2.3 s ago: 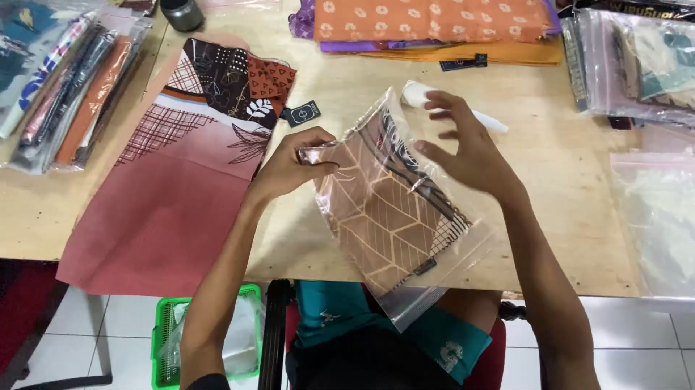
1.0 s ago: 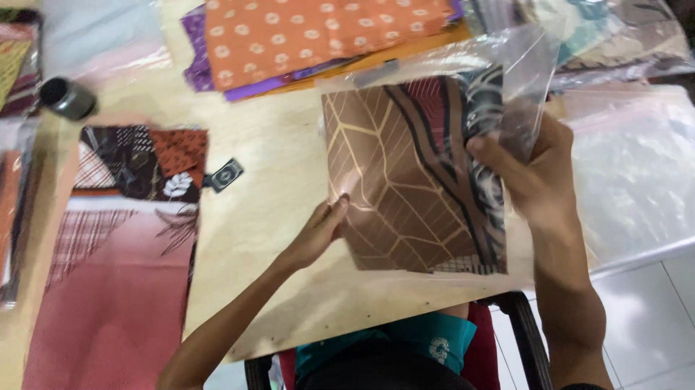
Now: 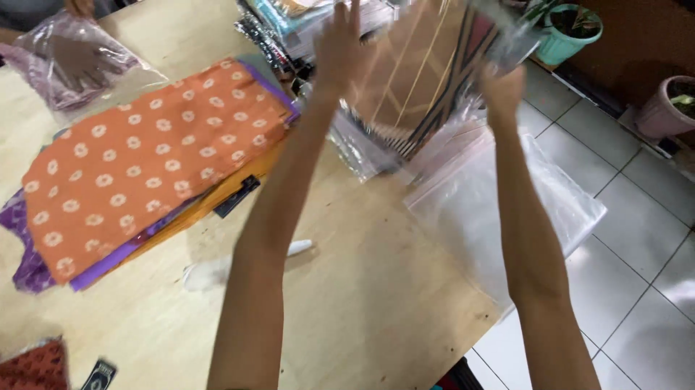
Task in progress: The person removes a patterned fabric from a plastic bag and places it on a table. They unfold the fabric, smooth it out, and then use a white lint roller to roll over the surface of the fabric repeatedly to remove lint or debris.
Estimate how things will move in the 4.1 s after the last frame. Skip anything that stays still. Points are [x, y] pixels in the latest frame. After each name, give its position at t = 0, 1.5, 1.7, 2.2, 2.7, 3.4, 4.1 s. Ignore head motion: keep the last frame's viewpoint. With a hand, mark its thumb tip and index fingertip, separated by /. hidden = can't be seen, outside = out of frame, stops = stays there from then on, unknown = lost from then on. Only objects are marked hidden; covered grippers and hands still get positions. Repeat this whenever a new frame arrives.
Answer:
brown patterned fabric in clear plastic bag: [424, 70] [407, 66] [407, 95] [236, 359] stops
pink and dark brown patterned scarf: [33, 370] [33, 370] [33, 370] [33, 370] [33, 370] outside outside
left hand: [376, 37]/outside [400, 87]/[393, 60] [381, 101]/[382, 90] [270, 273]/[265, 258] [248, 344]/[242, 350] outside outside
right hand: [492, 62]/[503, 65] [392, 91]/[401, 69] [372, 88]/[368, 62] [261, 241]/[270, 224] [287, 211]/[291, 216] outside outside

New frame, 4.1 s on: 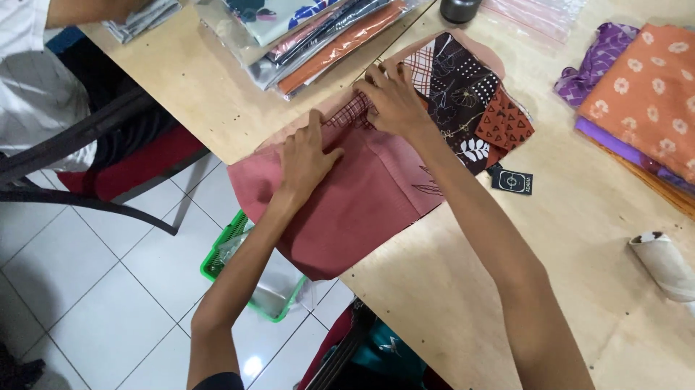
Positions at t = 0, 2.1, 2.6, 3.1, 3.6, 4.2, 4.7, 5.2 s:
pink and dark brown patterned scarf: [375, 163] outside outside [555, 359] [562, 361] [567, 366] [583, 383] [582, 381]
left hand: [343, 151]/[324, 126] [687, 305]/[561, 235] [487, 317]/[478, 270] [503, 230]/[483, 197] [495, 252]/[512, 230] [510, 249]/[514, 240] [517, 252]/[534, 255] [520, 261]/[534, 256]

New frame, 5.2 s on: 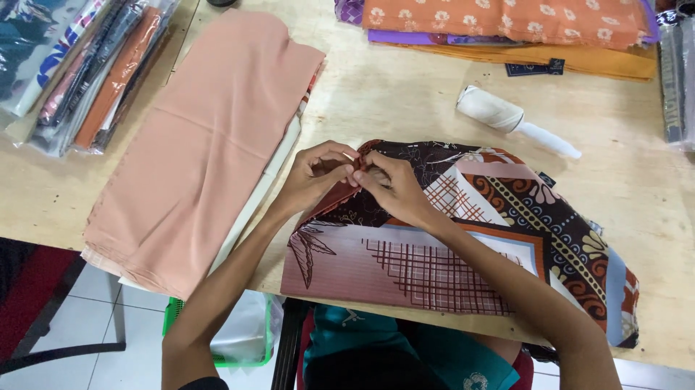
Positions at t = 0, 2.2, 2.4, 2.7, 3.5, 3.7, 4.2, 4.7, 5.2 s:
pink and dark brown patterned scarf: [451, 233] hidden [497, 186] [449, 187] [441, 183] [442, 183] [441, 181] [448, 171] [478, 174]
white lint roller: [508, 117] [508, 117] [508, 117] [508, 117] [517, 58] [526, 52] outside [571, 65] [601, 21]

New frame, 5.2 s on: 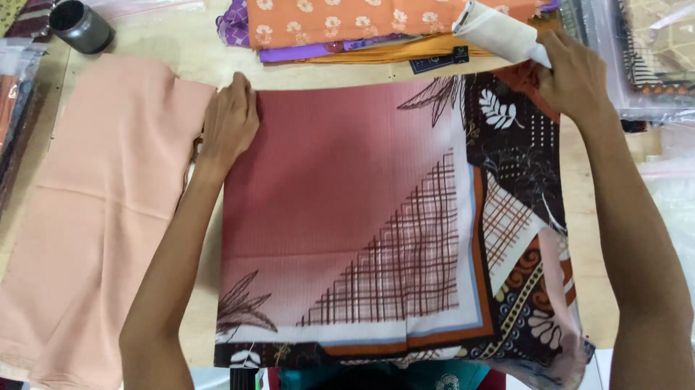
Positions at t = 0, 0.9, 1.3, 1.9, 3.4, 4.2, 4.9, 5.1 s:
pink and dark brown patterned scarf: [396, 222] [401, 229] [401, 216] [400, 234] [406, 225] [398, 237] [398, 237] [404, 249]
white lint roller: [506, 38] [502, 120] [504, 147] [466, 169] [281, 221] [314, 143] [553, 127] [557, 178]
left hand: [249, 89]/[246, 95] [299, 141]/[276, 103] [305, 162]/[281, 119] [390, 266]/[383, 202] [383, 362]/[415, 302] [308, 236]/[299, 206] [269, 200]/[221, 164] [257, 282]/[217, 247]
right hand: [544, 67]/[539, 41] [530, 151]/[531, 132] [537, 167]/[538, 156] [494, 190]/[498, 184] [314, 221]/[313, 200] [350, 165]/[351, 145] [559, 158]/[569, 143] [564, 213]/[572, 194]

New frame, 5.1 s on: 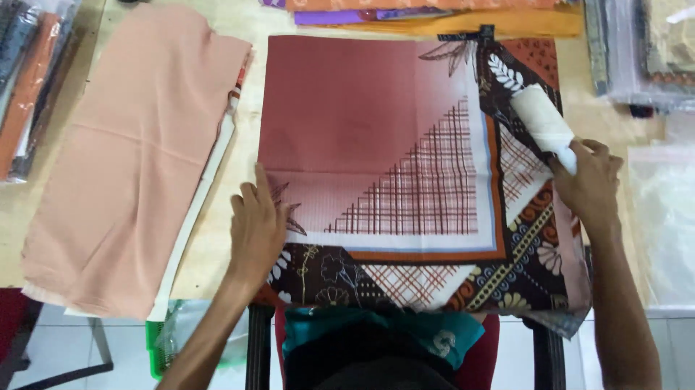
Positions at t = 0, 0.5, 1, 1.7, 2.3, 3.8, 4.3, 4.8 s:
pink and dark brown patterned scarf: [415, 175] [413, 189] [407, 187] [411, 182] [406, 185] [414, 167] [424, 147] [418, 161]
white lint roller: [547, 126] [569, 207] [617, 281] [647, 303] [619, 300] [542, 3] [565, 43] [589, 85]
left hand: [284, 203]/[255, 165] [270, 240]/[255, 242] [255, 271]/[241, 262] [253, 266]/[230, 263] [258, 269]/[235, 266] outside/[286, 1] outside [288, 123]/[242, 115]
right hand: [555, 164]/[562, 149] [567, 238]/[571, 239] [580, 293]/[595, 291] [576, 312]/[588, 307] [571, 317]/[574, 319] [547, 18]/outside unknown

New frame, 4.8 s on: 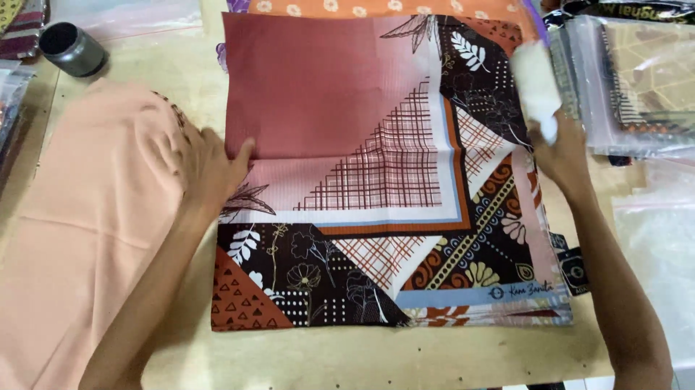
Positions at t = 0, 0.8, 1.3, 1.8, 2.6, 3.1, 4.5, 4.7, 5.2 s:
white lint roller: [539, 89] [534, 157] [548, 174] [582, 177] [583, 201] [559, 202] [508, 37] [440, 74] [271, 215]
left hand: [253, 136]/[209, 131] [252, 225]/[220, 182] [234, 242]/[202, 204] [257, 274]/[210, 206] [235, 274]/[218, 237] [239, 270]/[216, 234] unknown
right hand: [535, 121]/[542, 113] [530, 203]/[525, 191] [532, 229]/[528, 216] [557, 229]/[564, 220] [565, 246]/[564, 242] [564, 239]/[564, 243] [489, 34]/[510, 20] [450, 112]/[449, 91] [309, 222]/[300, 205]

